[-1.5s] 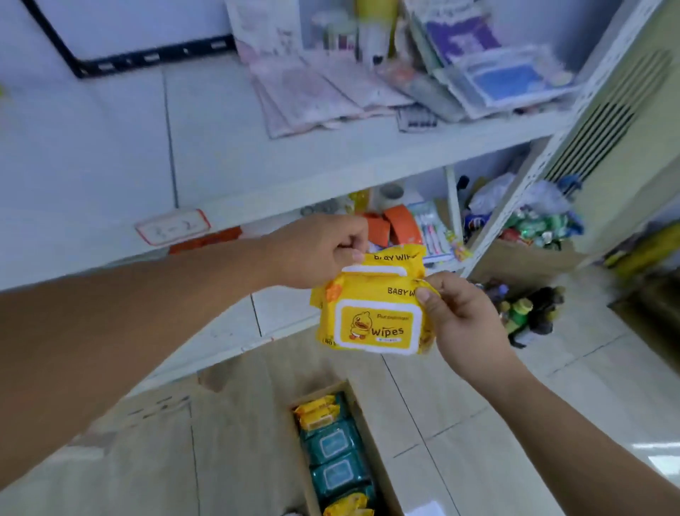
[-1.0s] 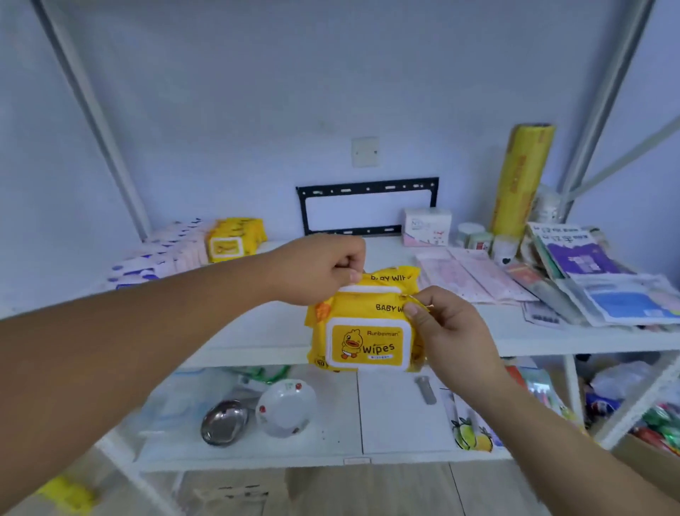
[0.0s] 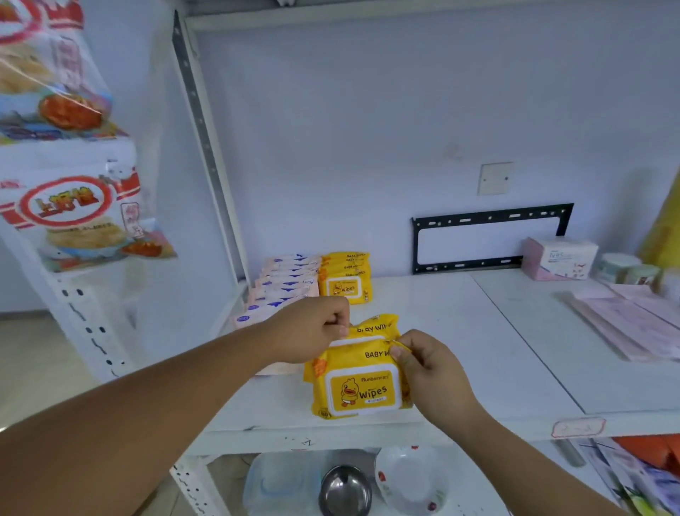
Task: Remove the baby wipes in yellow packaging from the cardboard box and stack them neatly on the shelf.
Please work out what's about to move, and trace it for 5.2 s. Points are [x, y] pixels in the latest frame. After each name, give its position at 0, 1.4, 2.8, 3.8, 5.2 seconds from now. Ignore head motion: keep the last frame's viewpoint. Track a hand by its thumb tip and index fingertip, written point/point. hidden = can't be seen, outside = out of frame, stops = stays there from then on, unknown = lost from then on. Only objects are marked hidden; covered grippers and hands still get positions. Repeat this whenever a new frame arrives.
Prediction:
yellow baby wipes pack: [363, 331] [353, 280] [347, 285] stops
yellow baby wipes pack: [359, 381] [345, 301] stops
left hand: [347, 329]/[345, 331] [344, 280]/[342, 279] [442, 500]/[438, 498] outside outside
right hand: [397, 347]/[395, 364] [364, 287]/[362, 293] [499, 502]/[504, 502] outside outside

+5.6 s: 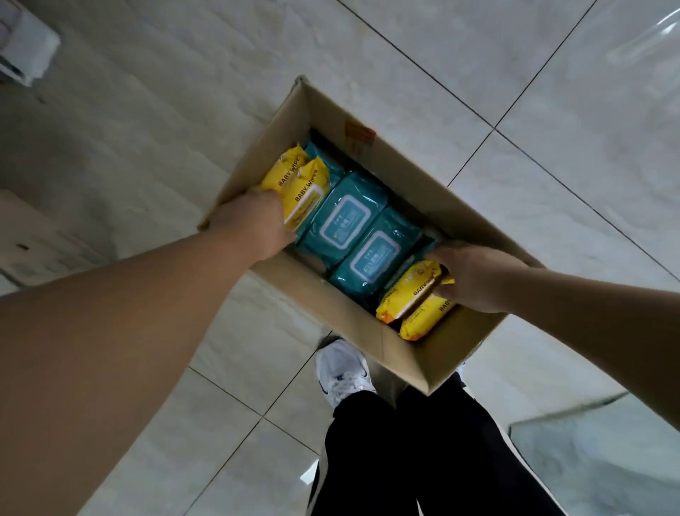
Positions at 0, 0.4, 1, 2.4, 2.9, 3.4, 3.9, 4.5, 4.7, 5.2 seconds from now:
yellow baby wipes pack: [306, 191] [309, 195] [326, 196] hidden hidden hidden hidden hidden hidden hidden
yellow baby wipes pack: [408, 290] [395, 283] [387, 289] hidden hidden hidden hidden hidden hidden hidden
left hand: [298, 237]/[272, 214] [294, 230]/[276, 215] [315, 219]/[297, 202] unknown
right hand: [431, 287]/[424, 250] [408, 271]/[411, 239] [408, 276]/[411, 269] unknown

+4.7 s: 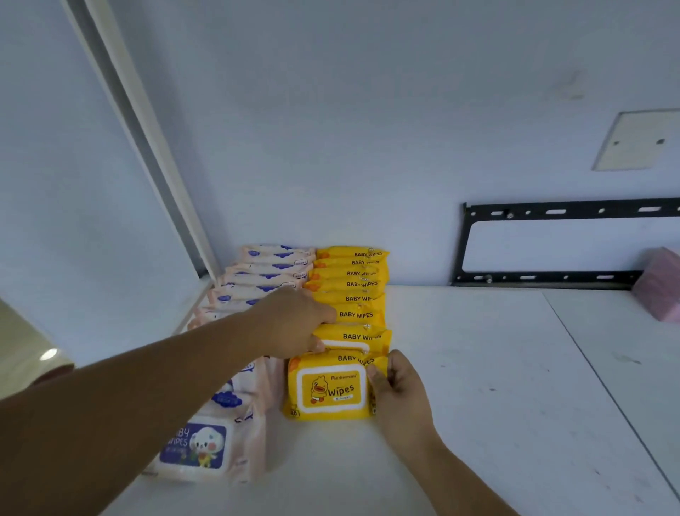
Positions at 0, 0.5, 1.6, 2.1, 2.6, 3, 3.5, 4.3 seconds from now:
yellow baby wipes pack: [335, 386] [338, 383] [351, 339] stops
left hand: [328, 345]/[332, 325] [320, 340]/[322, 326] outside outside outside outside outside outside
right hand: [374, 367]/[381, 384] [374, 375]/[377, 386] outside unknown

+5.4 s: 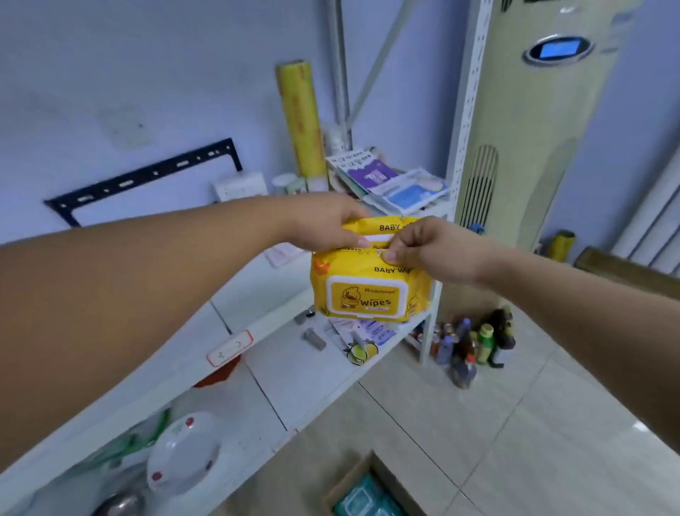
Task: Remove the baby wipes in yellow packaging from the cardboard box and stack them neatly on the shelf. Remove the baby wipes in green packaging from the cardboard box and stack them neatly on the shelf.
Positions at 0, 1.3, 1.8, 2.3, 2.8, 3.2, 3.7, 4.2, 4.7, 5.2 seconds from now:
yellow baby wipes pack: [380, 233] outside outside outside outside outside outside outside outside hidden
yellow baby wipes pack: [369, 287] outside outside outside outside outside outside stops
left hand: [372, 241]/[376, 236] outside outside outside outside outside outside outside outside [163, 467]/[171, 445]
right hand: [379, 254]/[394, 267] outside outside outside outside outside outside outside/[1, 375] [43, 414]/[86, 375] [299, 476]/[318, 442]

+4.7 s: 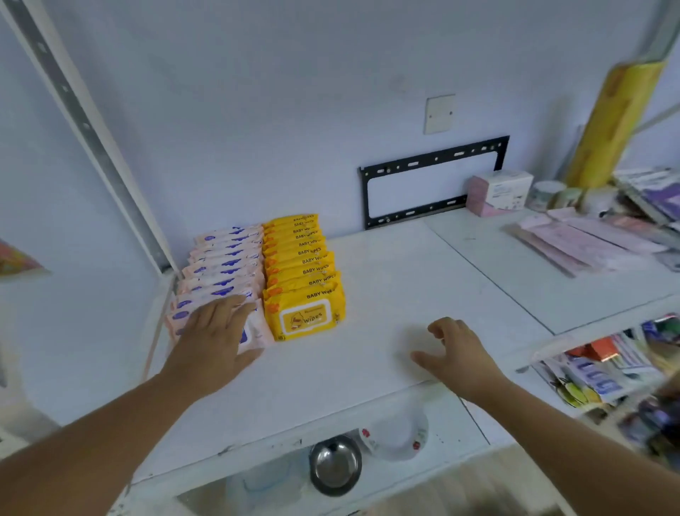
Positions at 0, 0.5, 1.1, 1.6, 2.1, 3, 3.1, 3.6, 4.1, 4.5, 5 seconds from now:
left hand: [266, 351]/[251, 314] [558, 452]/[548, 431] outside outside outside outside outside outside outside outside outside
right hand: [413, 352]/[430, 329] outside outside outside outside outside outside outside outside outside outside

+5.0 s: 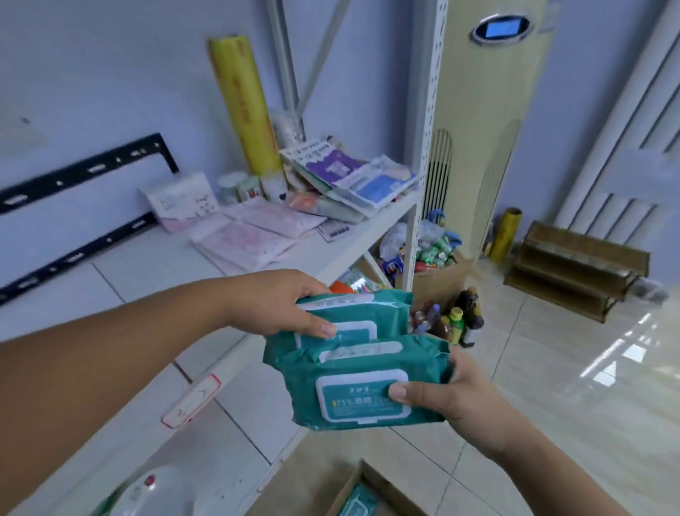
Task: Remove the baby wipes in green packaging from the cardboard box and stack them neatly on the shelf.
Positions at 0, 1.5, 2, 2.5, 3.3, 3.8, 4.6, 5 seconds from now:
green wipes pack: [342, 322] outside outside outside outside outside hidden hidden
green wipes pack: [361, 385] outside outside outside outside outside hidden hidden
left hand: [340, 332]/[341, 321] outside outside outside outside/[0, 308] [196, 360]/[214, 351] [374, 507]/[376, 503] [374, 508]/[373, 510]
right hand: [392, 394]/[382, 354] outside outside outside [55, 338]/[78, 319] [249, 352]/[259, 343] outside/[440, 513] outside

